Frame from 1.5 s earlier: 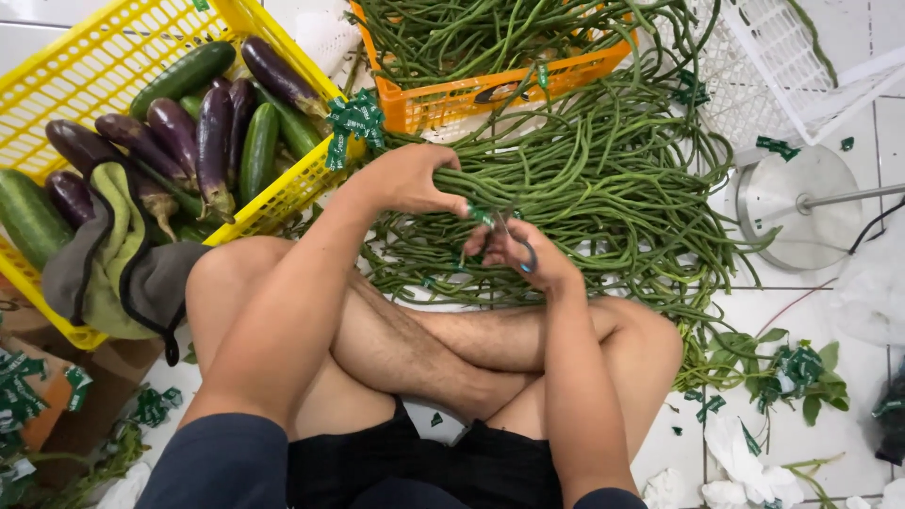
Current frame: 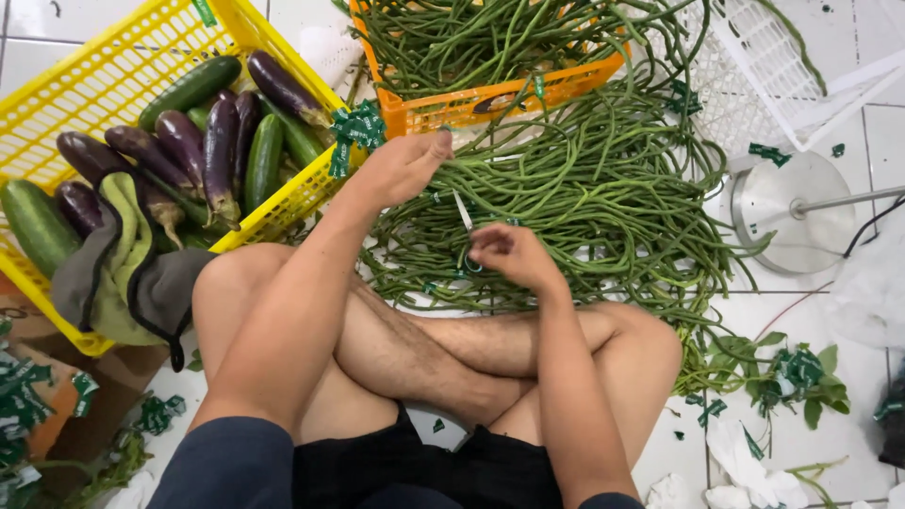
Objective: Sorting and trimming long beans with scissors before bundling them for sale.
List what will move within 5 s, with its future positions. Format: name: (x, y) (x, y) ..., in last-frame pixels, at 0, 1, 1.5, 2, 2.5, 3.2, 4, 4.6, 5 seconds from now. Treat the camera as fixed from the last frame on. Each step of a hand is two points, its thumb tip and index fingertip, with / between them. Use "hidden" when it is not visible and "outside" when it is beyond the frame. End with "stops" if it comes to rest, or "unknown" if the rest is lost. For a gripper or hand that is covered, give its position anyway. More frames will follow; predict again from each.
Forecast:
scissors with black and teal handles: (471, 236) (468, 238) (468, 238) (468, 238) (470, 236) (469, 246) (504, 250) (516, 280) (504, 282)
bundle of long beans: (566, 240) (606, 236) (698, 141) hidden hidden hidden hidden hidden hidden
bundle of long beans: hidden hidden hidden hidden (504, 201) (507, 204) (522, 206) (496, 261) (493, 257)
green printed tape band: hidden hidden hidden hidden hidden (433, 209) (463, 200) (450, 247) (451, 246)
left hand: (441, 128)/(448, 156) (344, 120)/(350, 126) (387, 133)/(383, 111) (402, 123)/(398, 113) (442, 201)/(428, 203) (428, 212)/(419, 204) (449, 179)/(457, 195) (445, 226)/(445, 243) (446, 226)/(446, 242)
right hand: (476, 261)/(474, 238) (638, 204)/(620, 213) (761, 49)/(733, 82) unknown

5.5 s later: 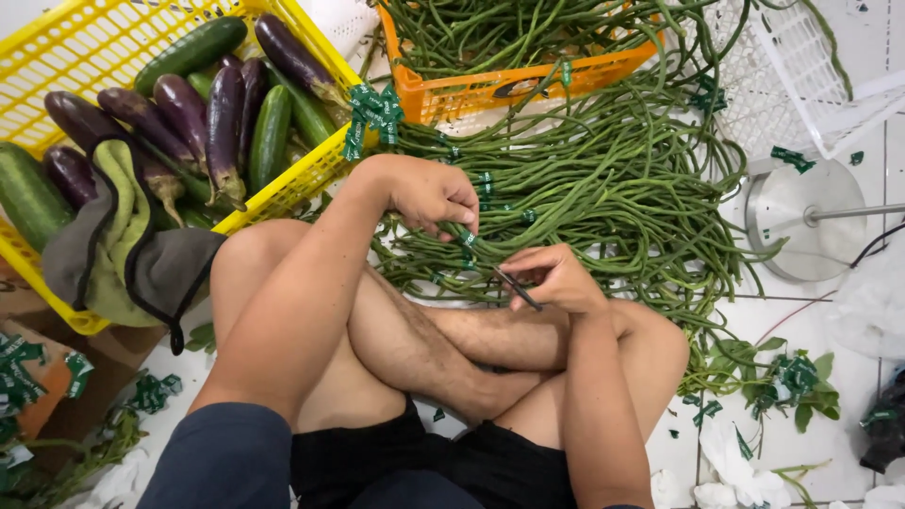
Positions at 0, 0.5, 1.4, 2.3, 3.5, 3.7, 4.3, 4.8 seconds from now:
scissors with black and teal handles: (506, 279) (502, 251) (511, 270) (460, 260) stops
bundle of long beans: (512, 254) (505, 231) (524, 217) (530, 206) (567, 247) (568, 247) (600, 234) (682, 112)
green printed tape band: (467, 239) (460, 203) (477, 184) (482, 168) (381, 94) (375, 95) hidden hidden
left hand: (468, 218)/(468, 234) (458, 183)/(466, 192) (477, 166)/(482, 182) (468, 181)/(481, 162) (355, 86)/(371, 91) (357, 117)/(372, 105) (403, 93)/(397, 78) (441, 105)/(433, 90)
right hand: (511, 311)/(503, 269) (501, 280)/(505, 243) (525, 296)/(511, 254) (480, 251)/(483, 214) (596, 222)/(581, 232) (590, 219)/(577, 231) (584, 212)/(576, 222) (712, 43)/(717, 63)

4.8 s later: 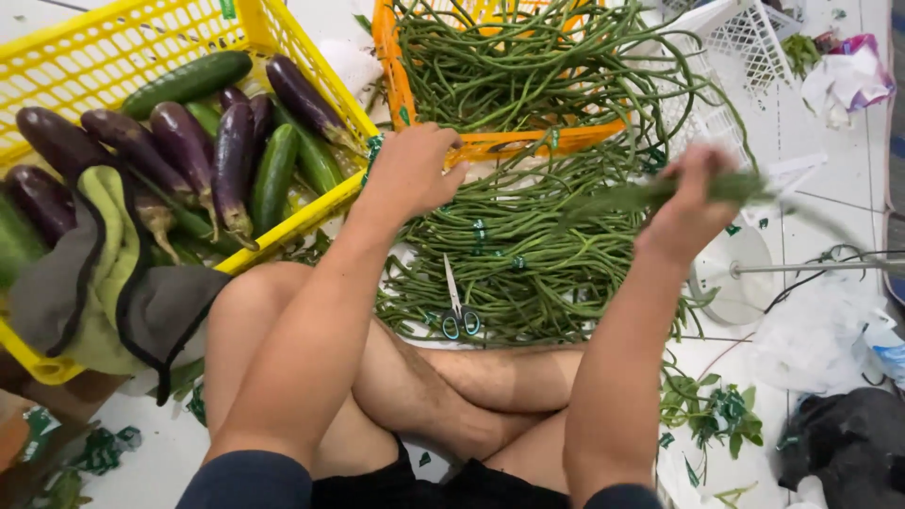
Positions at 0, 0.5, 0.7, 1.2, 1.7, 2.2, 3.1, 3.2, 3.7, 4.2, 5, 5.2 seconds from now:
scissors with black and teal handles: (457, 305) (457, 305) (457, 305) (458, 308) (466, 324) (452, 331) (479, 347) (480, 347) (495, 344) (586, 270) (572, 255) (566, 256)
bundle of long beans: (686, 191) (526, 73) (526, 73) hidden hidden hidden hidden hidden hidden hidden hidden hidden
bundle of long beans: hidden hidden hidden hidden hidden hidden hidden hidden hidden (551, 244) (510, 245) (502, 237)
bundle of long beans: (552, 256) (552, 256) (552, 256) (552, 256) (552, 256) (552, 256) (559, 246) (559, 247) (559, 242) (570, 217) hidden hidden
green printed tape band: hidden hidden hidden hidden hidden hidden hidden hidden hidden (516, 235) (486, 240) (473, 226)
left hand: (463, 163)/(452, 149) (458, 183)/(447, 169) (458, 202)/(448, 202) (481, 267)/(463, 255) (491, 274)/(481, 258) (479, 282)/(476, 250) (504, 233)/(485, 230) (509, 240)/(483, 235) (477, 237)/(485, 216) (488, 193)/(501, 191) (478, 266)/(478, 235) (468, 260)/(462, 233)
right hand: (704, 137)/(706, 152) (497, 129)/(513, 127) (480, 266)/(488, 253) (456, 329)/(464, 302) (460, 329)/(467, 333) (445, 348)/(451, 339) (463, 348)/(468, 351) (468, 344)/(471, 348) (485, 339)/(481, 343) (595, 274)/(562, 253) (593, 258)/(549, 246) (585, 258)/(544, 248)

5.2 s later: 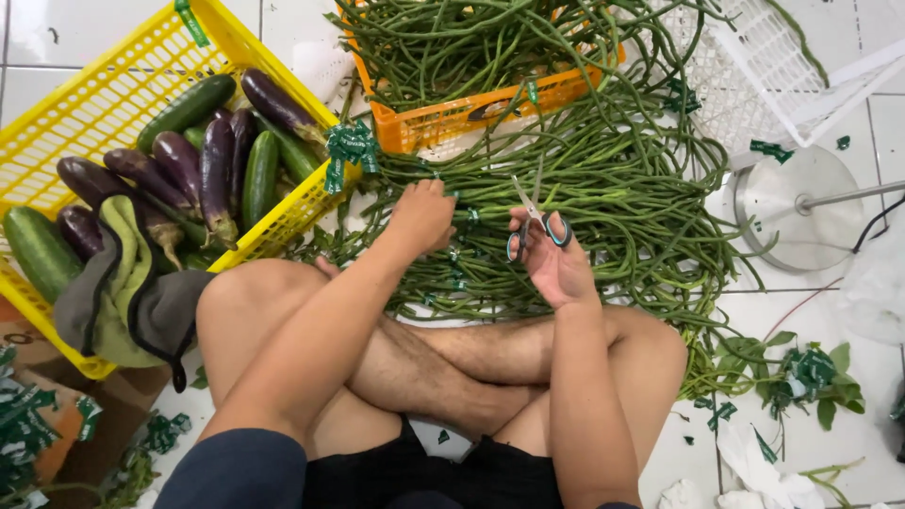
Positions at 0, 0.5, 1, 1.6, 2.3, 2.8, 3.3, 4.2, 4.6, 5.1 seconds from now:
scissors with black and teal handles: (534, 215) (529, 240) (531, 273) (526, 287) (516, 299) (515, 259) (499, 259) (502, 261) stops
bundle of long beans: (488, 205) (497, 199) (482, 244) (483, 259) (480, 278) (462, 189) (453, 202) (460, 204) (455, 194) (457, 198)
green printed tape band: (454, 198) (468, 197) (451, 234) (457, 248) (460, 273) (475, 206) (455, 208) (464, 214) (459, 201) (461, 204)
left hand: (452, 234)/(444, 208) (453, 200)/(450, 197) (433, 223)/(425, 232) (440, 237)/(428, 255) (446, 254)/(439, 274) (438, 149)/(383, 109) (448, 166)/(462, 186) (454, 162)/(476, 190) (445, 150)/(469, 176) (448, 153)/(473, 179)
right hand: (557, 214)/(516, 210) (561, 240)/(520, 234) (575, 288)/(530, 267) (560, 310)/(526, 279) (546, 325)/(511, 290) (540, 284)/(518, 250) (504, 290)/(499, 250) (501, 288)/(504, 250) (514, 291)/(513, 250) (510, 294)/(509, 254)

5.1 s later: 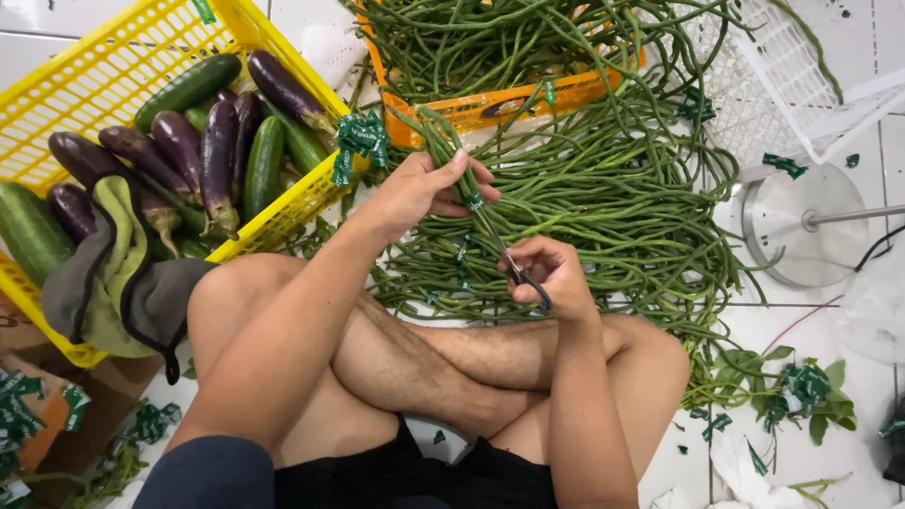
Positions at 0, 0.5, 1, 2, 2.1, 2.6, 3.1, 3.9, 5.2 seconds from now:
left hand: (465, 149)/(488, 177) (467, 158)/(485, 181) (478, 173)/(495, 193) (455, 149)/(477, 176) (458, 153)/(478, 179) (469, 163)/(485, 193) (468, 164)/(480, 185) (463, 165)/(472, 163) (481, 192)/(497, 185)
right hand: (516, 296)/(517, 255) (517, 294)/(515, 257) (506, 291)/(508, 255) (500, 296)/(505, 258) (496, 294)/(503, 256) (496, 295)/(504, 256) (488, 291)/(499, 256) (498, 292)/(512, 264) (483, 284)/(505, 270)

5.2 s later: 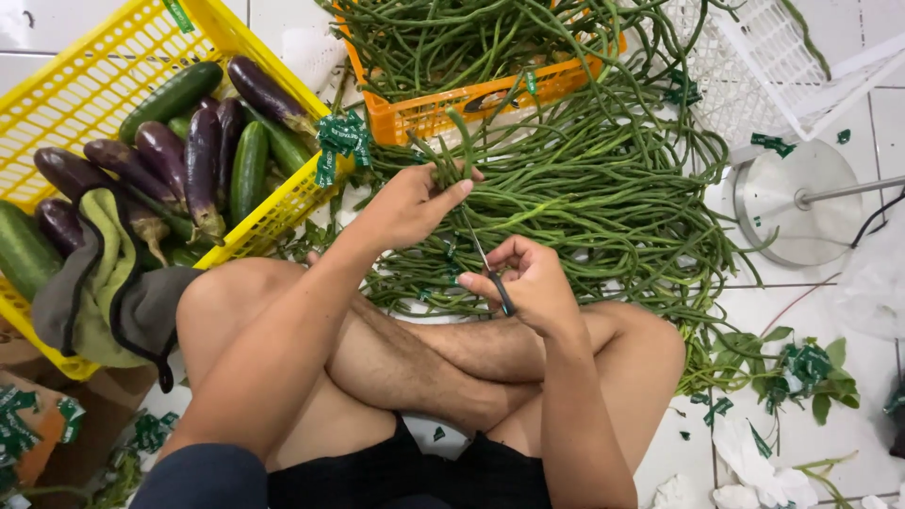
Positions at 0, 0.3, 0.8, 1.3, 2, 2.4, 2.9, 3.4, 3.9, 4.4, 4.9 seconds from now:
scissors with black and teal handles: (489, 269) (489, 270) (493, 276) (520, 252) (467, 294) stops
bundle of long beans: (460, 198) (457, 198) (454, 203) (455, 200) (459, 210) (463, 223) (489, 206) (484, 209) (487, 212) (520, 225) (570, 212)
left hand: (462, 188)/(478, 180) (463, 175)/(477, 173) (450, 160)/(461, 166) (445, 154)/(449, 156) (468, 178)/(446, 197) (469, 183)/(430, 209) (331, 137)/(332, 124) (341, 126)/(325, 125) (324, 132)/(290, 140) (321, 119)/(279, 110) (327, 116)/(321, 113)
right hand: (470, 280)/(492, 265) (469, 286)/(491, 263) (474, 291)/(493, 265) (497, 260)/(526, 246) (462, 262)/(491, 228) (452, 246)/(465, 230) (474, 220)/(484, 222) (471, 221)/(483, 223) (468, 223)/(482, 223) (515, 224)/(524, 242) (557, 218)/(565, 236)

